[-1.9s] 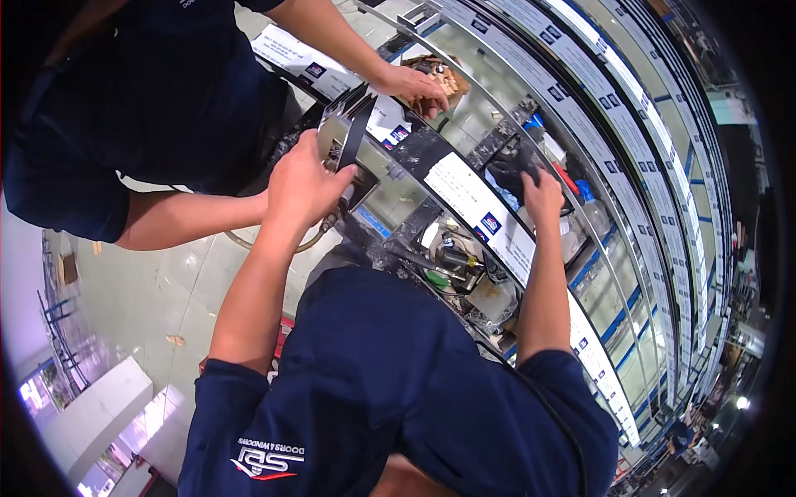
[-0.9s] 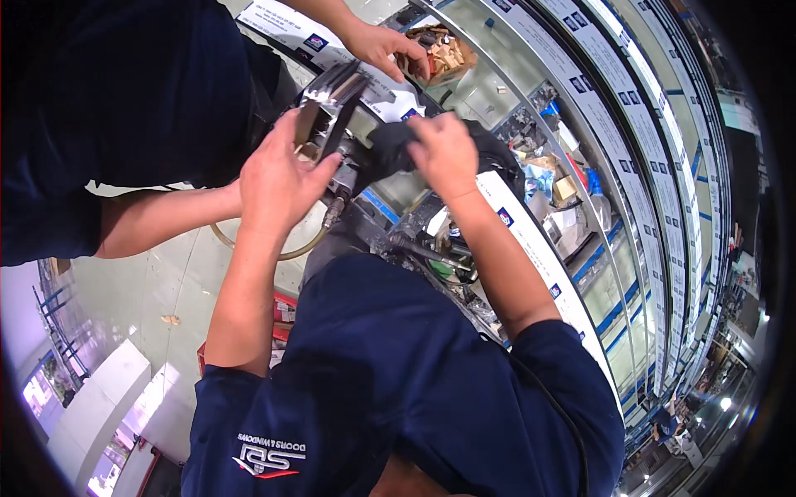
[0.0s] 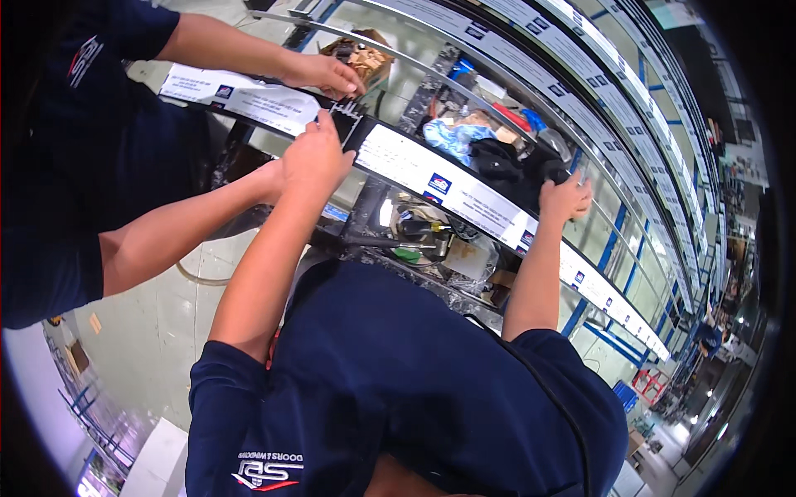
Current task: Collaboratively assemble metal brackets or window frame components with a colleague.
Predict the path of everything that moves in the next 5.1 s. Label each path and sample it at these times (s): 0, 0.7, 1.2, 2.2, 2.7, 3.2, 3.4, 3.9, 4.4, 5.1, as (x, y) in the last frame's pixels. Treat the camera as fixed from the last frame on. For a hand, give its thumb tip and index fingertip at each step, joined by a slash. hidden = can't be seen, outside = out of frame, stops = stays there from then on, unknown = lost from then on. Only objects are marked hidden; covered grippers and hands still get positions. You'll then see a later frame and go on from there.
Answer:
black cloth: (520, 169) (548, 184) (523, 174) stops
silver rectangular metal bracket: hidden (486, 165) (486, 165) (456, 167) (363, 205) (350, 202) stops
left hand: (350, 157)/(318, 116) (299, 302)/(299, 289) outside (378, 258)/(365, 212) (360, 235)/(335, 195) (351, 234)/(317, 188) (349, 233)/(315, 185) stops
right hand: (559, 182)/(575, 169) (570, 181)/(574, 186) (505, 155)/(508, 150) (475, 170)/(490, 141) (394, 198)/(385, 158) (386, 193)/(370, 164) (386, 188)/(370, 160) (381, 186)/(365, 159) stops

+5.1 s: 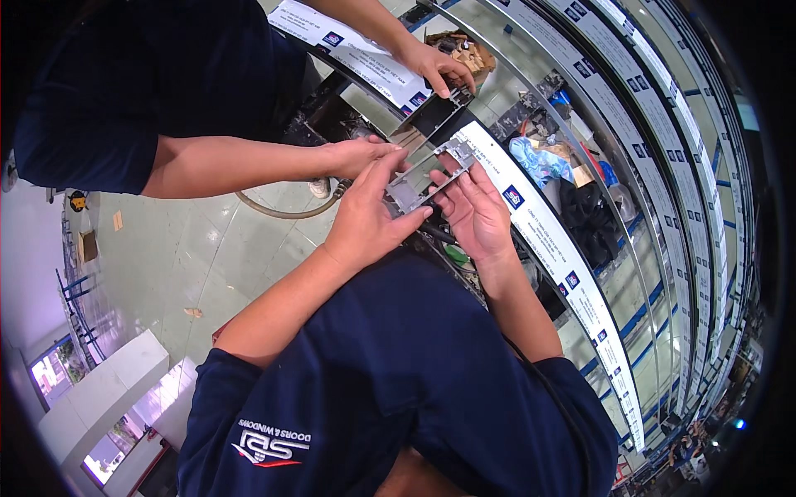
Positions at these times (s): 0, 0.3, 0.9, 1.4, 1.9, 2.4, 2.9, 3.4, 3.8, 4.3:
silver rectangular metal bracket: (429, 176) (430, 177) (419, 180) (423, 141) (421, 120) (424, 120) stops
left hand: (422, 210)/(406, 149) (422, 211)/(405, 149) (406, 200)/(394, 131) (401, 172)/(394, 126) (407, 148)/(392, 117) (413, 146)/(396, 127) (414, 149)/(400, 123) (421, 142)/(409, 115) (406, 130)/(400, 120) (409, 129)/(402, 124)
right hand: (468, 175)/(456, 148) (467, 175)/(456, 147) (443, 200)/(436, 153) (438, 156)/(469, 62) (457, 117)/(466, 78) (449, 123)/(464, 100) stops

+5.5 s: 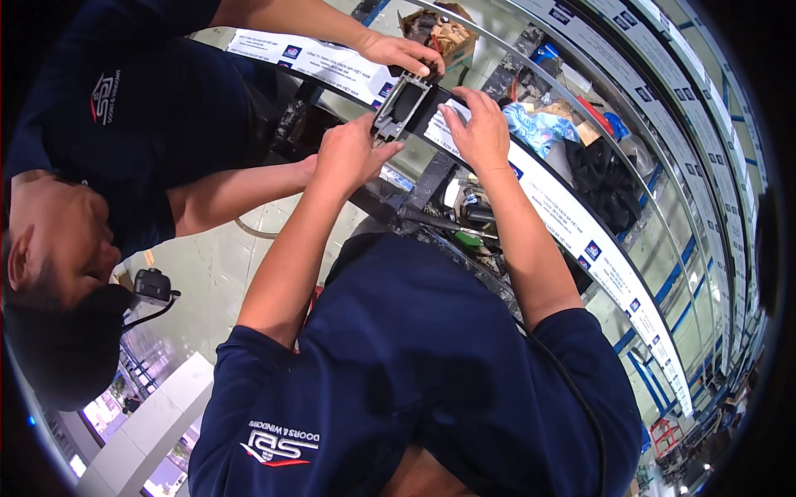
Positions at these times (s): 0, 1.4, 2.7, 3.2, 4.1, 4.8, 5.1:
left hand: (398, 148)/(374, 137) (381, 154)/(385, 126) (392, 116)/(391, 104) (386, 145)/(394, 120) (382, 122)/(379, 102) (380, 121)/(376, 115) (372, 131)/(367, 126)
right hand: (443, 107)/(457, 92) (400, 135)/(443, 71) (424, 91)/(439, 76) (422, 90)/(437, 77) (422, 91)/(438, 77) (419, 100)/(439, 73) (427, 111)/(453, 74)

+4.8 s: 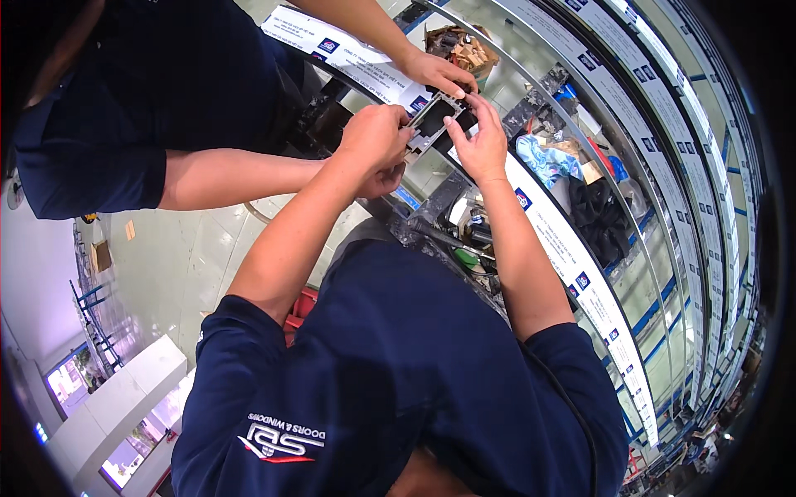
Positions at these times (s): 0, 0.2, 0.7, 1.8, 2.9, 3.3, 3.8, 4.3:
left hand: (407, 132)/(402, 126) (405, 142)/(399, 136) (374, 238)/(364, 238) (384, 247)/(378, 234) stops
right hand: (447, 119)/(470, 97) (452, 132)/(482, 100) (469, 139)/(485, 121) stops

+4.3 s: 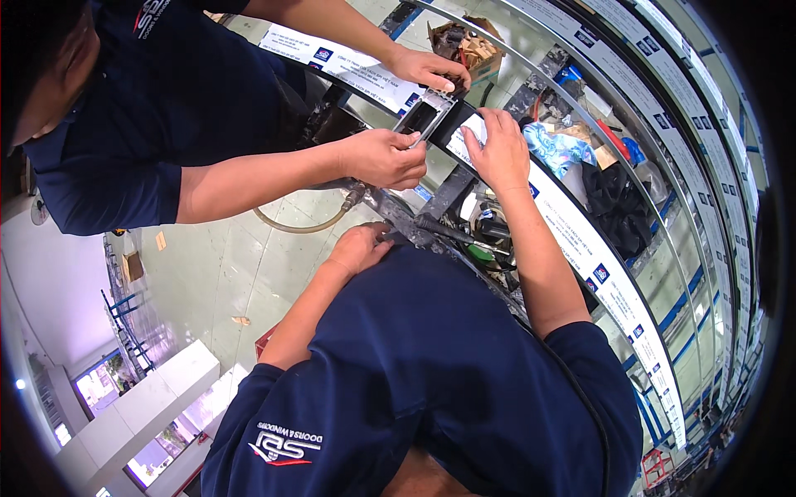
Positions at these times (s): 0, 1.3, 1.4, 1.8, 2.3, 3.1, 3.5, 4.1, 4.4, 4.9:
left hand: (391, 244)/(386, 231) (400, 240)/(394, 229) (397, 241)/(392, 228) (400, 240)/(397, 229) (415, 177)/(406, 163) (409, 127)/(400, 125) (407, 129)/(400, 121) (367, 264)/(360, 267) (305, 291)/(300, 276) (293, 329)/(282, 312)

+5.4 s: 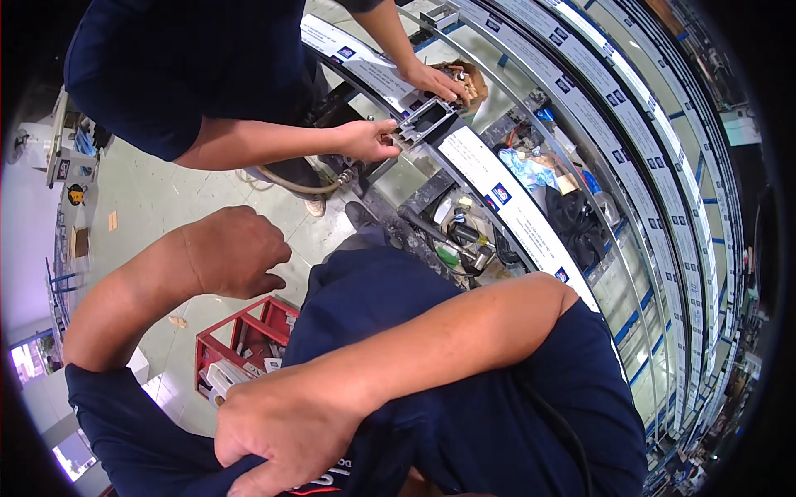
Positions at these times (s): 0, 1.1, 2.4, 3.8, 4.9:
left hand: (274, 285)/(267, 265) (366, 253)/(362, 241) (382, 256)/(377, 244) (398, 237)/(401, 209) (397, 238)/(402, 212)
right hand: outside/(262, 458) (423, 174)/(430, 147) (500, 186)/(519, 174) (504, 192)/(523, 180) (504, 192)/(522, 179)

